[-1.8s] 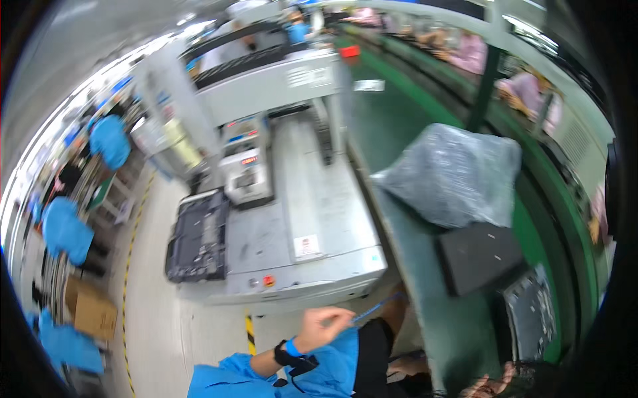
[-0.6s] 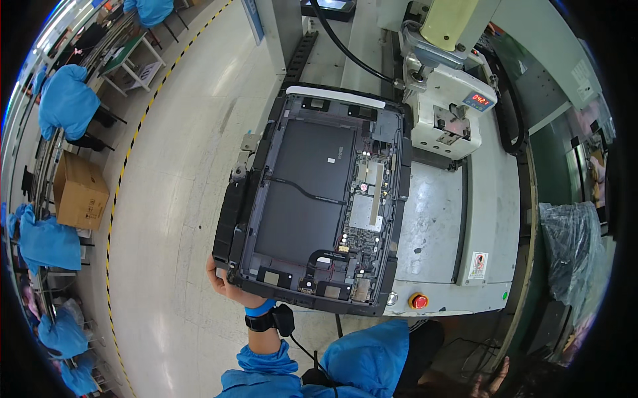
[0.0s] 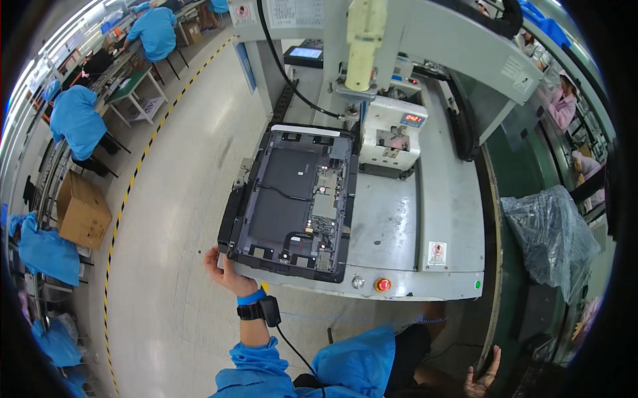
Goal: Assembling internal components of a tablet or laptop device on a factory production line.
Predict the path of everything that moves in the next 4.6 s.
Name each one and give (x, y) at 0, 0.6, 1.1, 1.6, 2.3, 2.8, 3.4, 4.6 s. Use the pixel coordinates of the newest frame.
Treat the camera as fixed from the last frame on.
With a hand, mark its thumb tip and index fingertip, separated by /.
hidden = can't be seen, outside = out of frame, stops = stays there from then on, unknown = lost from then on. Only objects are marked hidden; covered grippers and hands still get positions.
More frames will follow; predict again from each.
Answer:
left hand: (225, 253)/(216, 248) (221, 239)/(215, 231) (217, 241)/(220, 234) (400, 313)/(399, 316) (509, 391)/(504, 390) (523, 370)/(512, 372) outside/(479, 396) outside
right hand: (488, 359)/(493, 354) (463, 374)/(493, 354) (472, 375)/(495, 357) (469, 388)/(484, 365) unknown

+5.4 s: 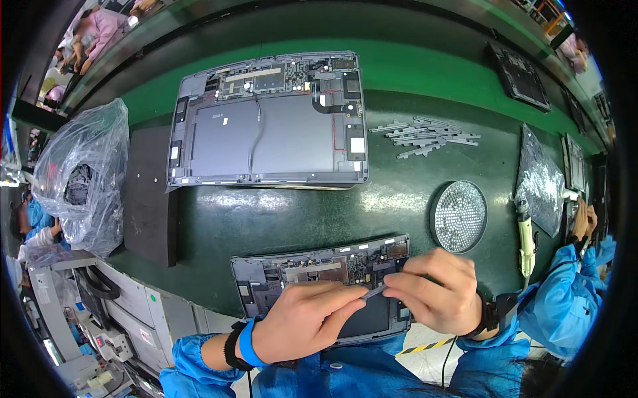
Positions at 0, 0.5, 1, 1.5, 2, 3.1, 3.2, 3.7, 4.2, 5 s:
cream electric screwdriver: (526, 244) (526, 244) (526, 244) (526, 244) (526, 244) (526, 244) (526, 244) (551, 260) (542, 258) (522, 249)
thin gray bracket strip: (375, 292) (369, 247) (373, 246) (374, 247) (375, 245) (365, 243) (365, 244) (362, 243) (357, 250) (355, 251)
left hand: (359, 306)/(365, 293) (330, 245)/(331, 245) (341, 250)/(335, 249) (341, 249)/(333, 250) (342, 249)/(332, 249) (367, 247)/(355, 244) (369, 246)/(356, 243) (364, 248)/(355, 248) (359, 252)/(353, 248) (358, 253)/(352, 249)
right hand: (395, 291)/(392, 280) (403, 254)/(406, 250) (402, 251)/(409, 249) (397, 255)/(409, 251) (389, 255)/(416, 247) (534, 294)/(531, 284) (538, 296)/(535, 289) (581, 267)/(576, 239) (572, 305)/(541, 206) (545, 292)/(509, 205)

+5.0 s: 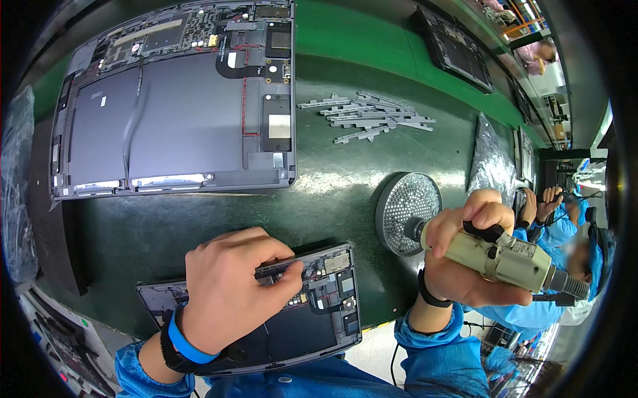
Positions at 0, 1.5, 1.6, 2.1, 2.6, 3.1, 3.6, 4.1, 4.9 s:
open gray tablet chassis: (259, 311) (259, 311) (259, 311) (259, 311) (259, 311) (259, 311) (259, 311) (259, 311) (248, 305)
open gray tablet chassis: (72, 357) (72, 357) (72, 357) (72, 357) (72, 357) (74, 336) (74, 332) (77, 339) (78, 352)
cream electric screwdriver: (493, 257) (432, 338) (434, 338) (502, 280) stops
thin gray bracket strip: (284, 264) (305, 260) (305, 259) hidden hidden hidden hidden hidden hidden
left hand: (288, 266)/(280, 262) (300, 265)/(292, 261) (300, 265)/(292, 261) (143, 367)/(135, 357) (97, 369)/(95, 360) (80, 358)/(84, 362) (80, 358)/(84, 363) (77, 359)/(82, 364) (83, 375)/(66, 348)
right hand: (526, 307)/(483, 209) (371, 390)/(389, 313) outside/(389, 311) (519, 242)/(502, 226) unknown

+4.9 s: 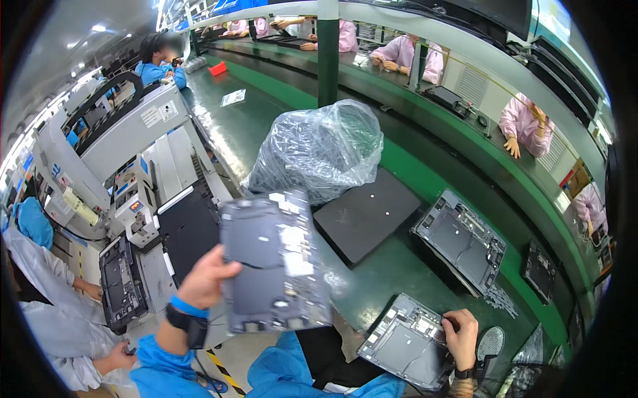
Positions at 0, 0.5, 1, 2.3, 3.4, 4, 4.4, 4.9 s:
open gray tablet chassis: (409, 341) (413, 342) (416, 338) (185, 230) (186, 239) (201, 233) (194, 236) (195, 238)
open gray tablet chassis: (273, 263) (343, 239) stops
left hand: (239, 266)/(244, 243) (325, 216)/(325, 200) (273, 311)/(292, 294) (187, 272)/(163, 261) (199, 289)/(179, 279) (198, 283)/(181, 276) (213, 244)/(196, 219) (214, 232)/(201, 205)
right hand: (446, 323)/(449, 318) (445, 321)/(445, 320) (455, 317)/(450, 312) (199, 196)/(197, 193) (189, 225)/(189, 199) (181, 247)/(178, 223) (228, 310)/(225, 286) (262, 296)/(259, 265)

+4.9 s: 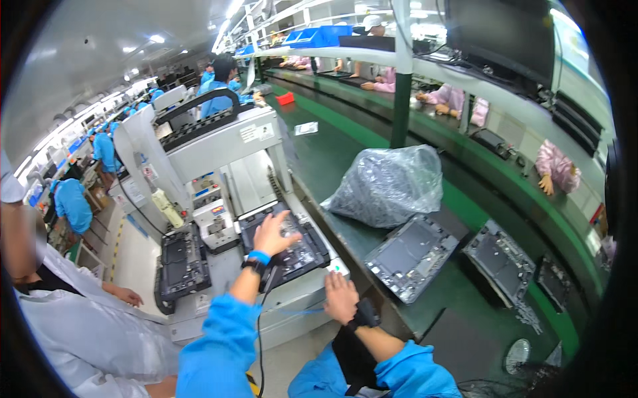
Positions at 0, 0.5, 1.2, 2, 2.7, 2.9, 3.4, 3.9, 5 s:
open gray tablet chassis: (281, 244) (271, 179) stops
open gray tablet chassis: (412, 258) (412, 258) (413, 255) (431, 302) (479, 353) (478, 354) (481, 348) (472, 355) (473, 345)
thin black foam pad: (461, 343) (461, 343) (461, 343) (461, 343) (461, 343) (461, 343) (461, 343) (461, 343) (474, 323)
left hand: (301, 240)/(289, 217) (318, 283)/(320, 282) (378, 260)/(383, 260) (384, 362)/(397, 325) (426, 325)/(437, 309) (423, 326)/(434, 311) (424, 333)/(432, 302) (442, 344)/(445, 305) (438, 340)/(437, 307)
right hand: (329, 303)/(332, 275) (322, 293)/(330, 274) (325, 285)/(332, 277) (434, 362)/(445, 347) (530, 378)/(510, 356) (532, 379)/(507, 358) (527, 379)/(505, 357) (521, 377)/(505, 357) (484, 374)/(501, 364)

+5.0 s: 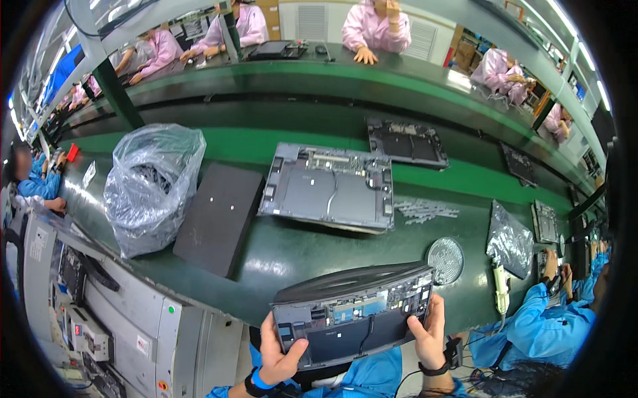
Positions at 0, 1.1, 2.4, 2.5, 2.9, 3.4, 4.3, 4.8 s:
open gray tablet chassis: (354, 320) (274, 126) stops
open gray tablet chassis: (407, 142) (404, 150) (354, 326) (355, 326) (365, 318) (360, 322) stops
thin gray bracket strip: hidden hidden hidden hidden (402, 258) (390, 256) (395, 290) hidden
left hand: (304, 337)/(276, 300) (304, 303)/(302, 291) (313, 343)/(284, 312) (313, 340)/(277, 309) (303, 317)/(305, 298) (368, 304)/(369, 289) (381, 293)/(379, 293) (390, 283)/(384, 283)
right hand: (409, 316)/(425, 289) (423, 155)/(434, 157) (413, 228)/(411, 224) (403, 233)/(403, 231) (413, 253)/(416, 248) (410, 264)/(412, 261) (400, 297)/(413, 289) (417, 281)/(419, 274)

